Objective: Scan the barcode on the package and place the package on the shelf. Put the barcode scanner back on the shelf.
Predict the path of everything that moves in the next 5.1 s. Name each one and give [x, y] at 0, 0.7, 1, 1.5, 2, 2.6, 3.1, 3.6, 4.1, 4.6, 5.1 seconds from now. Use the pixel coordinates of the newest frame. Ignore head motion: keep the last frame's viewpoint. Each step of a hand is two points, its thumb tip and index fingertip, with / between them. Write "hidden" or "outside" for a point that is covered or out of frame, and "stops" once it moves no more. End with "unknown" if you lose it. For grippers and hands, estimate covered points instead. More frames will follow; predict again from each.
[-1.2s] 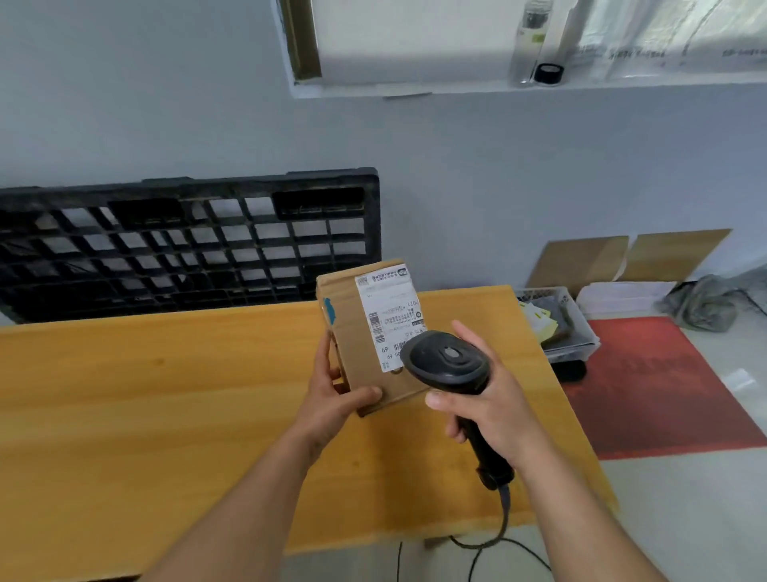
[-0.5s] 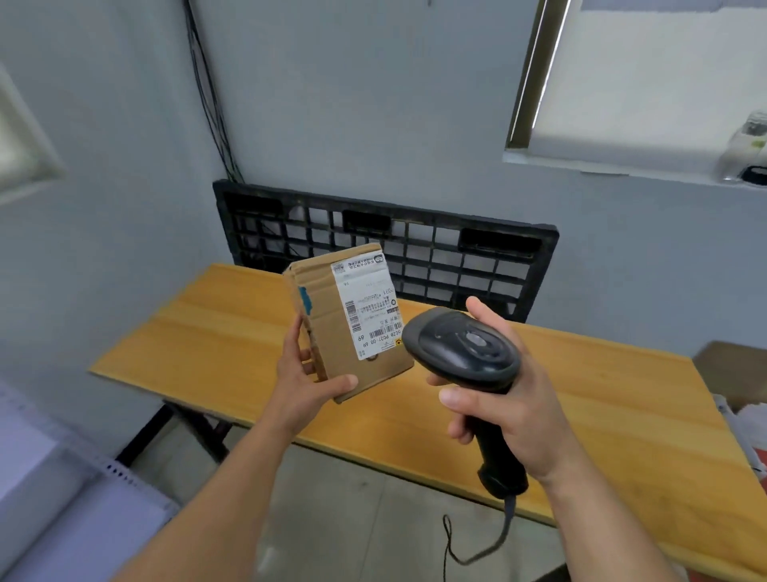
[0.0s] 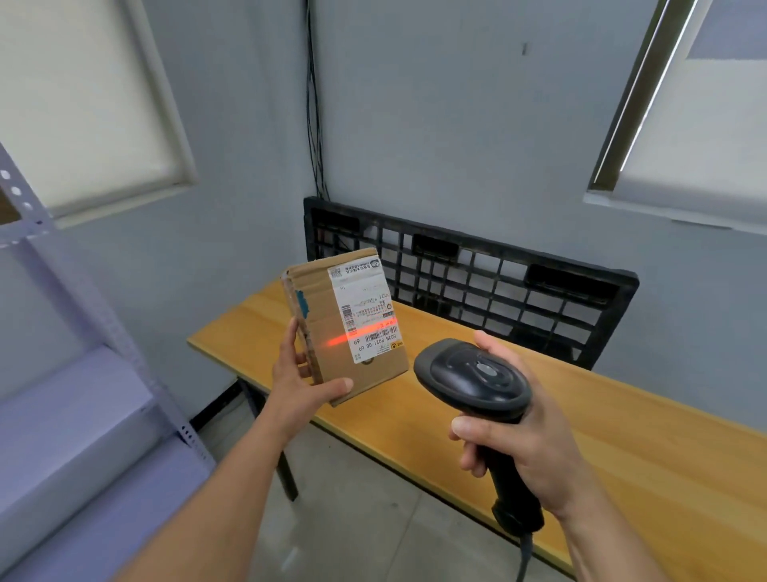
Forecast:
cardboard package with white shipping label: [348, 324] [321, 338] [244, 381] outside hidden hidden hidden hidden hidden hidden hidden
black corded barcode scanner: [487, 420] [496, 418] [420, 447] outside hidden hidden hidden hidden hidden hidden hidden
left hand: [354, 381]/[298, 312] [342, 400]/[269, 336] [266, 458]/[190, 405] outside unknown
right hand: [453, 439]/[469, 335] [460, 438]/[473, 329] [380, 481]/[391, 359] outside unknown

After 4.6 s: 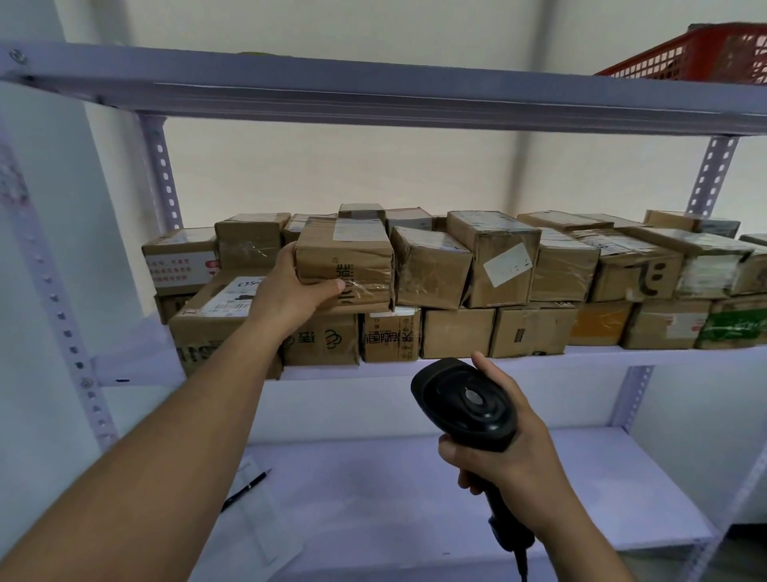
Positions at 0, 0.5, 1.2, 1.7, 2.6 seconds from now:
black corded barcode scanner: [479, 442] [499, 456] [477, 478] [438, 479] [442, 495]
left hand: [345, 276]/[303, 240] [340, 358]/[312, 327] [491, 541]/[467, 470] [448, 532]/[429, 471] [445, 518]/[435, 492]
right hand: [438, 454]/[468, 356] [454, 449]/[502, 367] [460, 458]/[490, 401] [455, 519]/[443, 488] [452, 508]/[446, 494]

